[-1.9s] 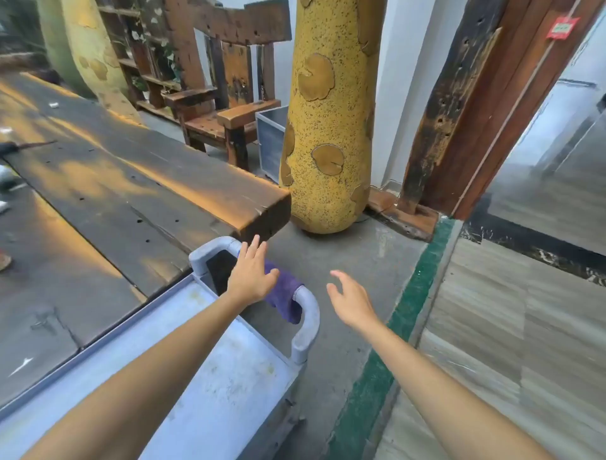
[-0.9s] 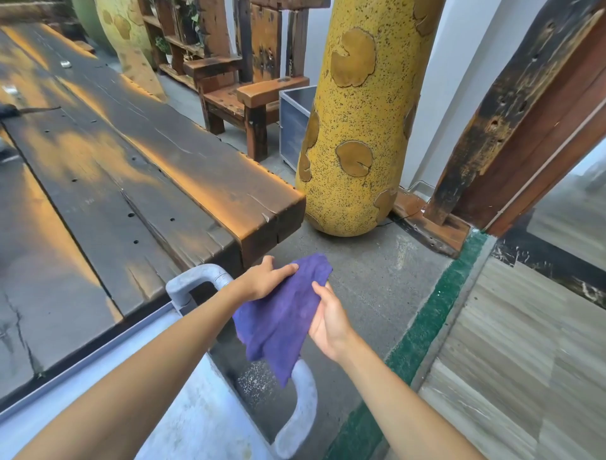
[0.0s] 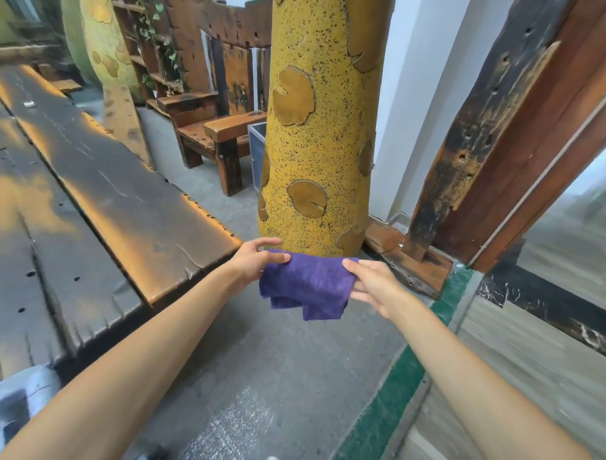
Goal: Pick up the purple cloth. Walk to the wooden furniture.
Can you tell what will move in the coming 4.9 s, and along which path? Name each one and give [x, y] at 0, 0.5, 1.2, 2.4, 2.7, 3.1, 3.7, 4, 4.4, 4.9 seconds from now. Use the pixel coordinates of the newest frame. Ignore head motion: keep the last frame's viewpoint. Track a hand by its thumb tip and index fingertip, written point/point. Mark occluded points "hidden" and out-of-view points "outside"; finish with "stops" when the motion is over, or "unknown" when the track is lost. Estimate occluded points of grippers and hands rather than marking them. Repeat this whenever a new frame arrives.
purple cloth: [308, 284] [296, 206] [257, 153] [188, 112] [187, 101] [185, 85] [176, 73] [172, 55] [176, 42] [185, 20]
left hand: [291, 258]/[285, 244] [278, 203]/[275, 197] [240, 150]/[236, 149] [175, 111]/[175, 114] [175, 99]/[177, 100] [174, 84]/[176, 85] [167, 70]/[169, 71] [164, 53]/[165, 53] [173, 36]/[175, 38] [183, 18]/[185, 18]
right hand: [344, 263]/[337, 267] [318, 201]/[320, 199] [270, 147]/[272, 151] [206, 106]/[202, 109] [205, 96]/[201, 96] [201, 83]/[198, 83] [191, 71]/[188, 71] [186, 56]/[183, 56] [190, 37]/[189, 36] [195, 17]/[195, 16]

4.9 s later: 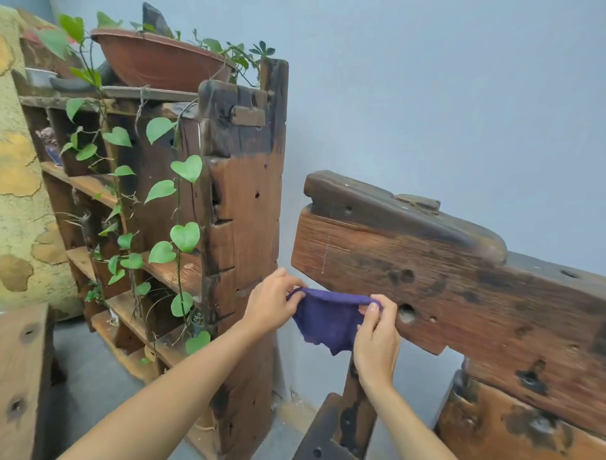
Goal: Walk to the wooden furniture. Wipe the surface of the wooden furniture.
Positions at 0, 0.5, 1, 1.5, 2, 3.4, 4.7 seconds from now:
purple cloth: [329, 319] [344, 266] [321, 227] [352, 208] [390, 229] [457, 248] [513, 278]
left hand: [301, 290]/[307, 290] [304, 254]/[307, 254] [307, 166]/[321, 168] [327, 162]/[342, 167] [324, 169]/[338, 172] [442, 192]/[434, 199] [475, 220]/[463, 227]
right hand: [378, 306]/[371, 297] [326, 275]/[337, 250] [313, 229]/[313, 203] [347, 168]/[357, 170] [399, 213]/[421, 207] [451, 234]/[476, 222] [519, 232]/[519, 248]

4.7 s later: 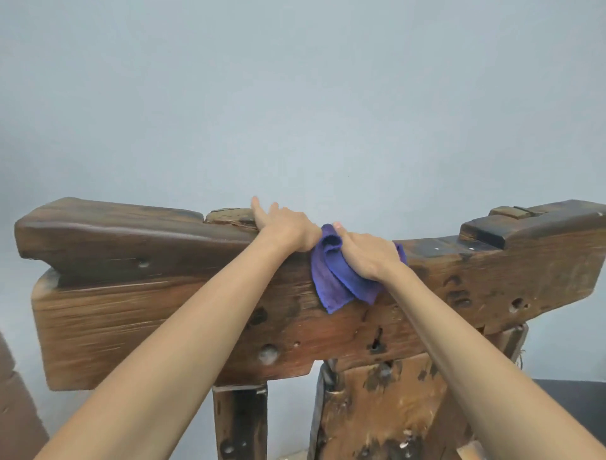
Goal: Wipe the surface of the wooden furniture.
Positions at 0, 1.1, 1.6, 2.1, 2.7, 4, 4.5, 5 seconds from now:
purple cloth: [347, 271] [353, 329] [382, 323] [407, 318] [470, 254] [434, 265] [376, 275] [465, 303]
left hand: [304, 226]/[291, 233] [330, 232]/[317, 235] [332, 231]/[317, 238] [334, 236]/[319, 240] [336, 224]/[321, 240] [337, 224]/[322, 245] [335, 215]/[319, 229] [330, 231]/[317, 244]
right hand: [341, 228]/[339, 239] [382, 318]/[399, 304] unknown

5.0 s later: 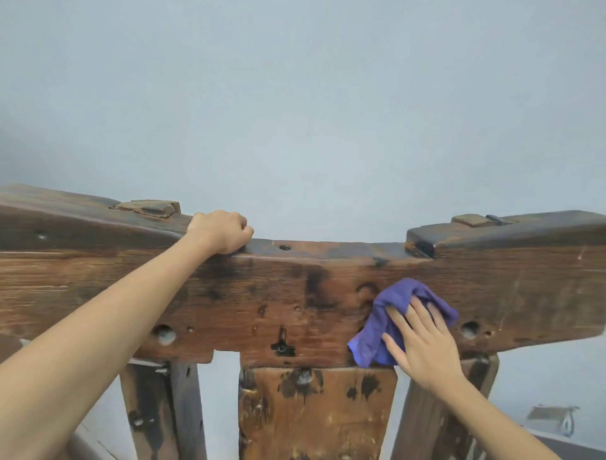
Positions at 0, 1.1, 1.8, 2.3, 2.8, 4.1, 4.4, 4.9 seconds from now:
purple cloth: [396, 318] [498, 267] [530, 275] [473, 305] outside [547, 224] [605, 221] [605, 338]
left hand: [243, 226]/[233, 238] [357, 240]/[345, 247] [356, 243]/[348, 253] [441, 208]/[426, 220] [464, 212]/[448, 221] [448, 215]/[435, 230] [452, 221]/[435, 232] [451, 222]/[435, 234]
right hand: [390, 329]/[396, 306] [470, 274]/[525, 264] [511, 269]/[556, 270] [463, 321]/[470, 286] [599, 262]/outside [509, 232]/[506, 214] [588, 222]/[593, 203] outside/[582, 306]

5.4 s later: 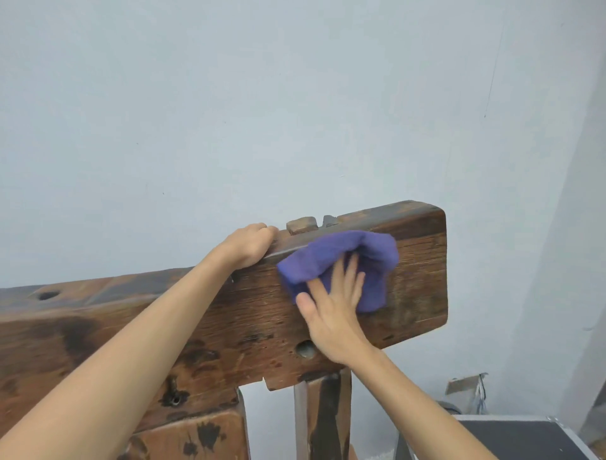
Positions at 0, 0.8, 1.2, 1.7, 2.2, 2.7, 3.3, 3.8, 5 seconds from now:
purple cloth: [339, 266] [381, 212] [166, 261] [163, 265] outside [80, 302] [9, 297] outside [433, 257]
left hand: [271, 226]/[271, 240] [116, 238]/[119, 254] outside outside outside outside outside outside [170, 270]/[165, 274]
right hand: [301, 294]/[302, 260] [351, 213]/[352, 213] [112, 300]/[116, 278] [152, 269]/[172, 256] outside [68, 286]/[88, 271] outside/[10, 295] outside [423, 260]/[455, 243]

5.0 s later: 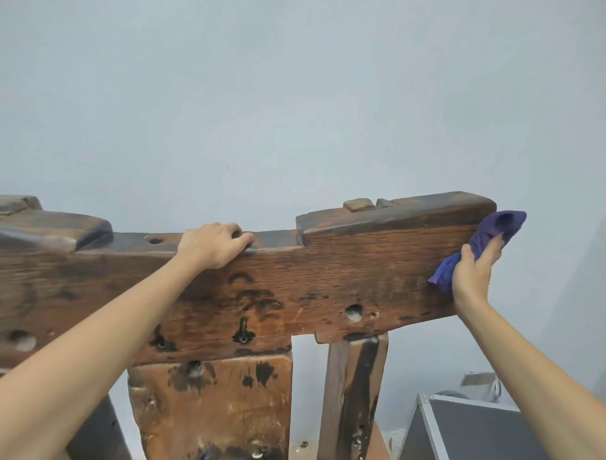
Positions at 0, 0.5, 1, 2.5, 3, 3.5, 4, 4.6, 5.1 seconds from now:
purple cloth: [478, 245] [315, 287] [430, 282] [483, 246] [480, 227] [478, 291] [484, 227] [449, 204] [290, 232]
left hand: [248, 233]/[239, 237] [247, 235]/[240, 237] [246, 237]/[235, 247] [473, 197]/[474, 214] [450, 194]/[430, 200] [447, 195]/[430, 196] [439, 192]/[428, 196] [321, 180]/[317, 182] [52, 185]/[52, 192]
right hand: [469, 246]/[501, 233] [327, 312]/[309, 296] [398, 285]/[422, 274] [514, 225]/[528, 235] [472, 215]/[469, 223] [459, 275]/[467, 287] [467, 185]/[449, 192] [380, 184]/[375, 192] [209, 222]/[209, 234]

